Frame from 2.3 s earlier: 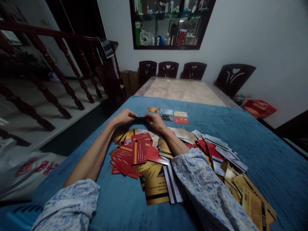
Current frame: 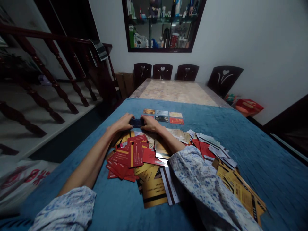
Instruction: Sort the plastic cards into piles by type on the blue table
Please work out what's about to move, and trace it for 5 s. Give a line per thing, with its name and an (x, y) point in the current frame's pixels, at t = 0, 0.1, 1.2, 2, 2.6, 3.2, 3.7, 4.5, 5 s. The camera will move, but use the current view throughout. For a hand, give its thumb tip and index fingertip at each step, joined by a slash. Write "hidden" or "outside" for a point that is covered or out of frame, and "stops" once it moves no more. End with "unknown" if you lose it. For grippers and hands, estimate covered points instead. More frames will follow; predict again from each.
dark blue card stack: (137, 123) (137, 122) (144, 124) stops
left hand: (132, 127)/(135, 120) (132, 127)/(135, 120) (137, 128)/(140, 124) (137, 127)/(140, 125) (138, 127)/(139, 125) (143, 133)/(142, 133) (147, 141)/(148, 136) (153, 139)/(154, 135) (168, 135)/(167, 137)
right hand: (142, 129)/(140, 121) (142, 129)/(141, 121) (146, 130)/(149, 125) (146, 130)/(149, 124) (147, 130)/(150, 125) (147, 131)/(150, 130) (148, 134)/(151, 132) (170, 134)/(164, 130) (177, 137)/(173, 135)

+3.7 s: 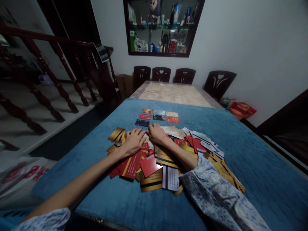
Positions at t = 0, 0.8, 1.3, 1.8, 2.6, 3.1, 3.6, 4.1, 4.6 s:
black card stack: hidden hidden (167, 131) (170, 131) (173, 131) (174, 130) (172, 127) stops
left hand: (145, 137)/(146, 133) (150, 135)/(152, 132) (164, 132)/(164, 134) (166, 133)/(166, 137) (168, 133)/(168, 136) (169, 132)/(170, 135) (163, 129)/(172, 127) stops
right hand: (146, 131)/(149, 130) (167, 131)/(161, 128) (172, 134)/(169, 133) (176, 134)/(174, 135) (177, 133)/(176, 135) (181, 132)/(178, 134) (180, 126)/(174, 126) (182, 127)/(175, 122) (181, 127)/(175, 123)

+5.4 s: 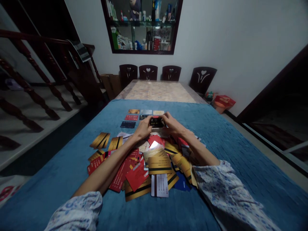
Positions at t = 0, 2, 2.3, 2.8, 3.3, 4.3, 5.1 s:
black card stack: (156, 122) (145, 116) stops
left hand: (150, 127)/(154, 118) (141, 121)/(143, 118) (141, 121)/(143, 118) (139, 120)/(144, 118) (134, 129)/(138, 127) (135, 138)/(136, 138) (129, 144)/(133, 142)
right hand: (162, 128)/(157, 119) (152, 120)/(150, 119) (152, 120)/(148, 118) (151, 120)/(148, 119) (150, 121)/(147, 120) (139, 146)/(136, 140) (140, 145)/(137, 142)

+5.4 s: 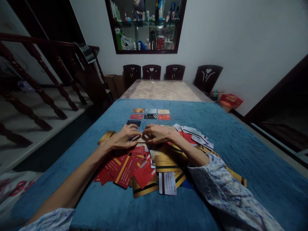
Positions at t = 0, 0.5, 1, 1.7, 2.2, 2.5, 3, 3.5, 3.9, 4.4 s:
cream card stack: (141, 139) (140, 137) (140, 137) (143, 132) (144, 130) (144, 129) (144, 128) (142, 127) stops
left hand: (136, 141)/(141, 139) (136, 139)/(142, 138) (138, 138)/(142, 138) (136, 132)/(140, 133) (137, 132)/(140, 133) (136, 132)/(139, 133) (136, 133)/(140, 134) (135, 129)/(138, 127) (136, 129)/(138, 130) (134, 131)/(138, 127)
right hand: (147, 141)/(143, 138) (147, 139)/(147, 139) (146, 138)/(145, 138) (151, 132)/(148, 134) (151, 132)/(151, 133) (152, 130)/(151, 132) (149, 127)/(147, 127) (146, 125)/(143, 125) (141, 128)/(142, 127) (149, 128)/(143, 124)

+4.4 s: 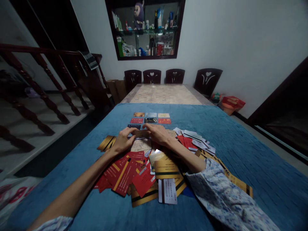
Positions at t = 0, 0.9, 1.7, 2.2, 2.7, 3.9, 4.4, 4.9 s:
cream card stack: (141, 133) (149, 123) (159, 116) (164, 110) (164, 111) (164, 113) (165, 113) (169, 113)
left hand: (134, 135)/(138, 131) (143, 126)/(145, 120) (153, 123)/(156, 116) (158, 116)/(159, 113) (158, 116)/(159, 114) (157, 117)/(159, 117) (158, 116)/(160, 117) (164, 117)/(167, 114)
right hand: (149, 132)/(143, 128) (156, 126)/(150, 122) (163, 121)/(161, 117) (169, 116)/(166, 114) (170, 115)/(166, 115) (168, 116)/(166, 117) (168, 116)/(165, 116) (177, 116)/(172, 116)

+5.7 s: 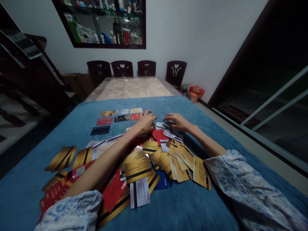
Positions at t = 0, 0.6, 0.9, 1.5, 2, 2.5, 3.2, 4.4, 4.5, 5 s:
pale blue card stack: (164, 126) (166, 128) (166, 127) (164, 124) (165, 124) (164, 123) (163, 122) (158, 121) (156, 121) (141, 119)
left hand: (153, 125)/(157, 122) (160, 130)/(163, 130) (161, 131)/(162, 131) (157, 123)/(163, 121) (154, 124)/(162, 121) (154, 125)/(162, 121) (153, 123)/(159, 118) (151, 126)/(153, 120) (149, 126)/(152, 120) (135, 124)/(138, 119)
right hand: (166, 123)/(162, 123) (166, 133)/(163, 129) (167, 133)/(164, 130) (172, 124)/(166, 124) (173, 127)/(165, 122) (172, 126)/(164, 120) (169, 125)/(161, 118) (163, 127)/(158, 118) (162, 127)/(156, 118) (149, 124)/(145, 118)

